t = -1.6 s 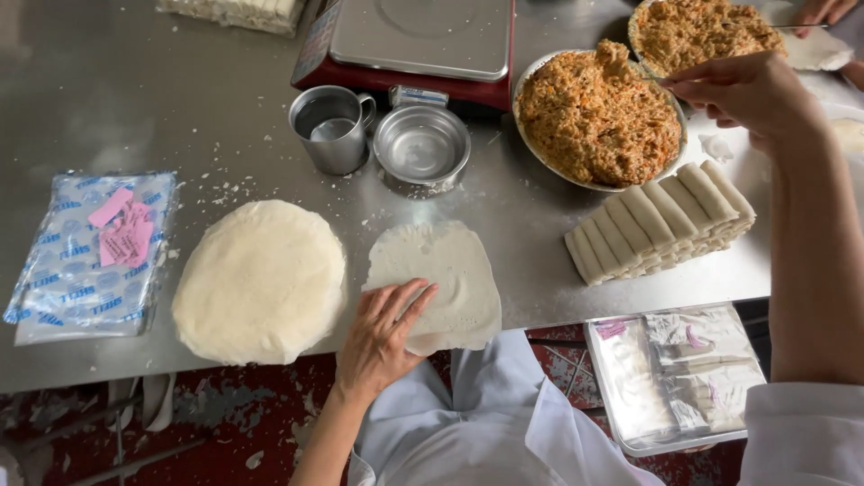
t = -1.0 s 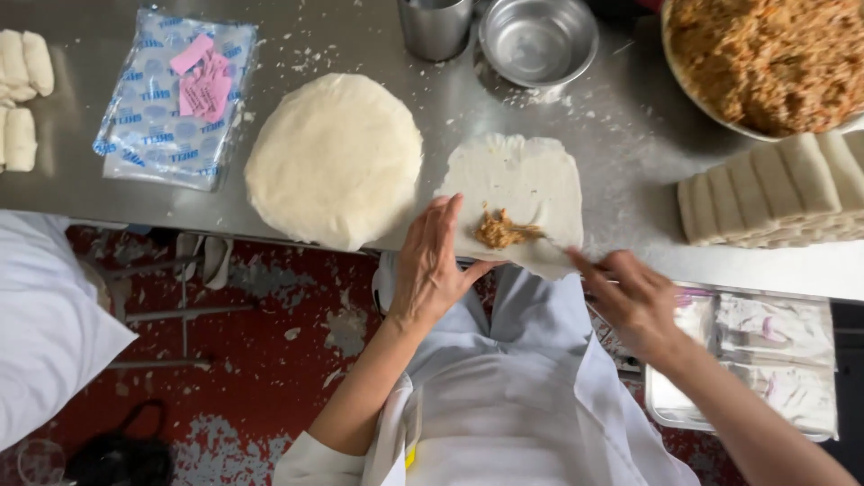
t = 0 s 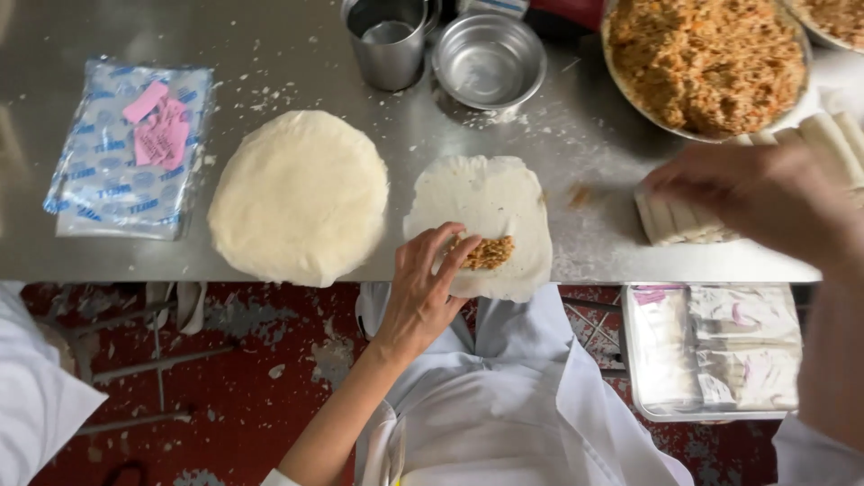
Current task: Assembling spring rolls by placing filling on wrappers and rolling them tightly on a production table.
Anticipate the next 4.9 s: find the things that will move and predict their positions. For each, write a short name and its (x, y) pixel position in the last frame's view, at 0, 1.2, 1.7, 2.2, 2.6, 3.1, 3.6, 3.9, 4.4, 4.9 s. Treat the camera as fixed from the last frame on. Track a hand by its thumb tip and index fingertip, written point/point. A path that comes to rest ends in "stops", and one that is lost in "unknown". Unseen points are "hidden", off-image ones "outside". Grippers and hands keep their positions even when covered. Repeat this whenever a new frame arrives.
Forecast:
metal fork: (621, 192) (750, 54) stops
spring roll wrapper: (481, 225) (478, 213) (480, 207) (487, 198) (474, 198) (471, 198) (474, 193) (474, 196) (467, 210) (472, 203)
left hand: (470, 291)/(474, 236) (439, 243)/(433, 235) (420, 245)/(424, 239) (460, 240)/(479, 217) (464, 250)/(483, 225) (480, 252)/(484, 208) (479, 255)/(483, 214) (485, 254)/(485, 223) (485, 251)/(483, 217) (451, 254)/(472, 210)
right hand: (665, 187)/(656, 179) (533, 233)/(520, 205) (453, 244)/(433, 219) (516, 239)/(494, 197) (525, 239)/(500, 216) (495, 183)/(492, 176) (465, 138)/(468, 95) (479, 222)/(467, 152) (453, 205)/(431, 159) (475, 256)/(475, 229)

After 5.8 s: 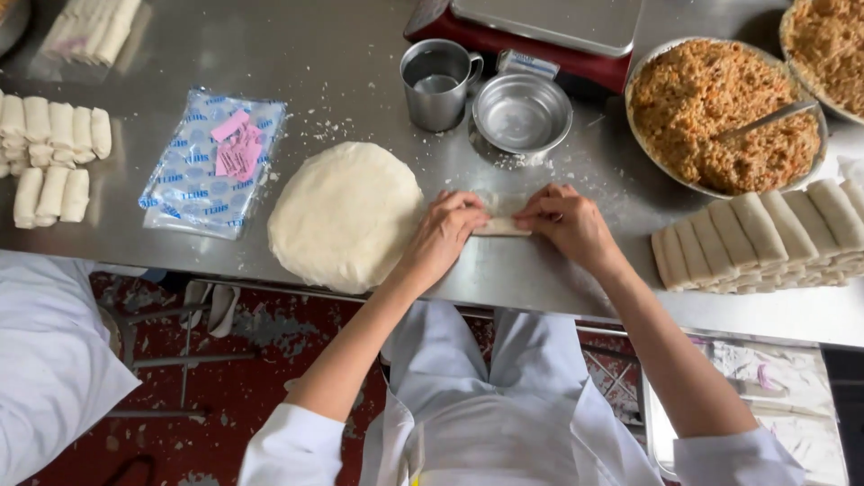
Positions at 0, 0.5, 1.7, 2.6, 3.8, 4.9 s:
spring roll wrapper: (502, 219) (504, 208) (530, 283) (674, 284) hidden hidden
left hand: (483, 221)/(487, 224) (488, 218)/(496, 210) (511, 299)/(528, 269) (658, 279)/(679, 255) (330, 279)/(318, 246) (463, 215)/(467, 203)
right hand: (520, 223)/(523, 213) (521, 220)/(511, 201) (539, 287)/(535, 256) (688, 297)/(689, 273) unknown

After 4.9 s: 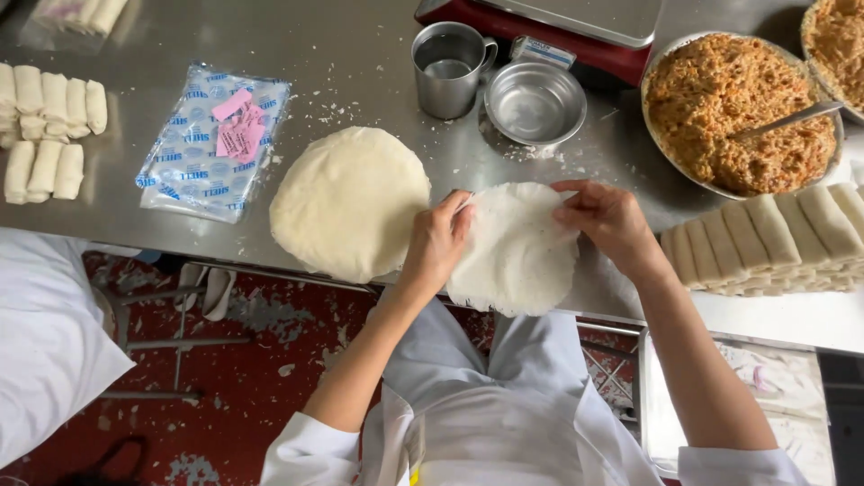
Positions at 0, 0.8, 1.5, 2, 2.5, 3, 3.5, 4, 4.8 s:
metal fork: (790, 120) (790, 120) (790, 120) outside (796, 136) (728, 175) (569, 271) (563, 269) (593, 255)
portion of orange filling: hidden hidden hidden hidden hidden (669, 151) (500, 270) (502, 272) (521, 274)
left hand: (469, 210)/(473, 198) (523, 284)/(530, 239) (526, 318)/(550, 246) (502, 292)/(525, 276) (516, 294)/(527, 255) (506, 293)/(491, 232) (499, 299)/(471, 231) (504, 299)/(491, 232) (508, 288)/(501, 276)
right hand: (554, 215)/(552, 185) (514, 247)/(508, 185) (575, 176)/(575, 138) outside (823, 133)/(811, 131) (762, 199)/(758, 173) (623, 285)/(585, 278) (604, 275)/(585, 263) (647, 261)/(629, 251)

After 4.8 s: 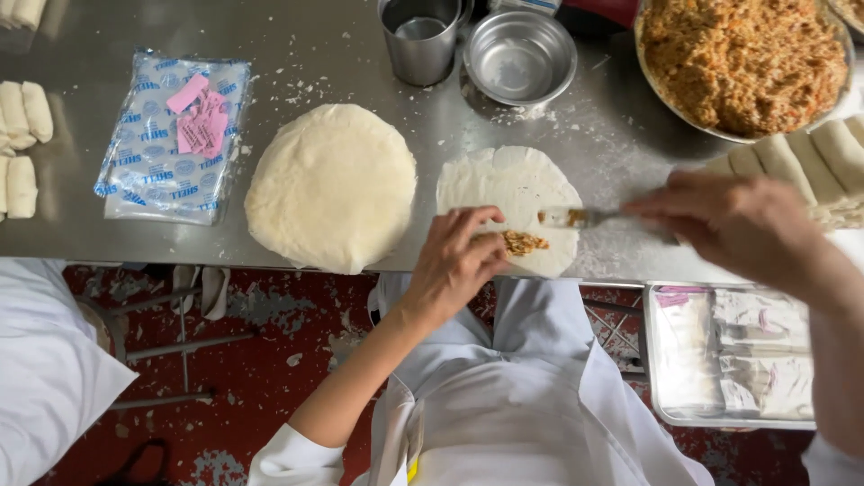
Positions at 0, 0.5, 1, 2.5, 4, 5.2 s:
metal fork: (597, 216) (699, 132) (807, 43) stops
spring roll wrapper: (509, 211) (510, 196) (511, 205) (503, 180) (500, 197) (506, 172)
left hand: (507, 260)/(499, 247) (489, 209)/(492, 187) (492, 242)/(504, 203) (492, 225)/(510, 205) (512, 236)/(512, 203) (486, 173)/(493, 167)
right hand: (655, 216)/(635, 207) (730, 76)/(752, 70) (542, 253)/(511, 226) (542, 215)/(525, 187) (488, 193)/(470, 149) (520, 170)/(520, 163)

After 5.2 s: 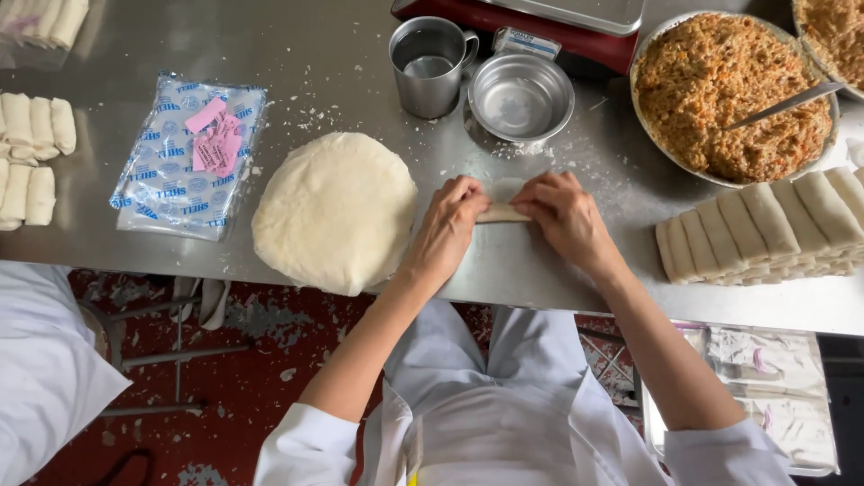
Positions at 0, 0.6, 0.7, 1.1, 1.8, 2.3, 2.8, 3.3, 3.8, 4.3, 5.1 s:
spring roll wrapper: (504, 208) (498, 198) (500, 196) (511, 188) (546, 285) (606, 247) (642, 236) (650, 251) stops
spring roll wrapper: hidden hidden hidden hidden hidden hidden hidden (322, 215) (321, 250) (305, 229) (314, 232)
left hand: (485, 207)/(492, 201) (481, 198)/(484, 195) (480, 194)/(482, 192) (492, 203)/(506, 186) (534, 289)/(549, 264) (592, 250)/(599, 220) (346, 295)/(321, 249) (310, 295)/(301, 247) (271, 257)/(282, 257) (331, 269)/(324, 278) (328, 273)/(323, 265)
right hand: (517, 206)/(518, 200) (518, 196)/(515, 188) (517, 191)/(516, 190) (522, 202)/(516, 189) (579, 291)/(562, 255) (609, 261)/(617, 239) (645, 235)/(655, 241) (338, 286)/(331, 278) (345, 267)/(338, 270) (330, 262)/(327, 258) (335, 256)/(334, 260)

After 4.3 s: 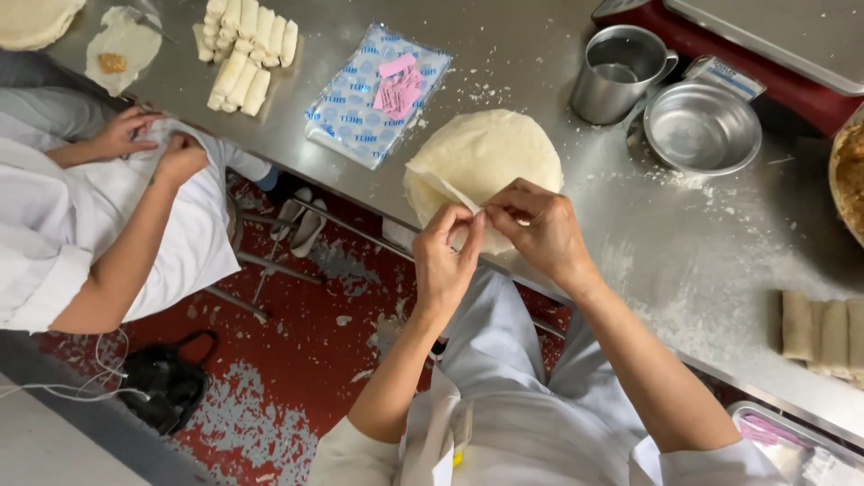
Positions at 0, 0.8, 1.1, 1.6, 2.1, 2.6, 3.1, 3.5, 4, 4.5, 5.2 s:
spring roll wrapper: (475, 182) (486, 186) (502, 195) (520, 215) (573, 259) (512, 160) (734, 179) (722, 271) (658, 271) stops
left hand: (488, 222)/(476, 229) (487, 224)/(485, 216) (463, 240)/(467, 228) (477, 226)/(482, 208) (566, 228)/(566, 217) (430, 147)/(438, 129) (503, 178)/(500, 135) (643, 250)/(633, 201) (641, 253)/(666, 214) (660, 292)/(672, 240) (660, 313)/(671, 276)
right hand: (485, 217)/(484, 213) (496, 212)/(493, 216) (517, 196)/(512, 209) (552, 205)/(554, 197) (574, 226)/(587, 222) (536, 117)/(546, 141) (841, 150)/(782, 134) (836, 232)/(773, 197) (684, 252)/(687, 220) (658, 148)/(667, 150) (646, 246)/(653, 195)

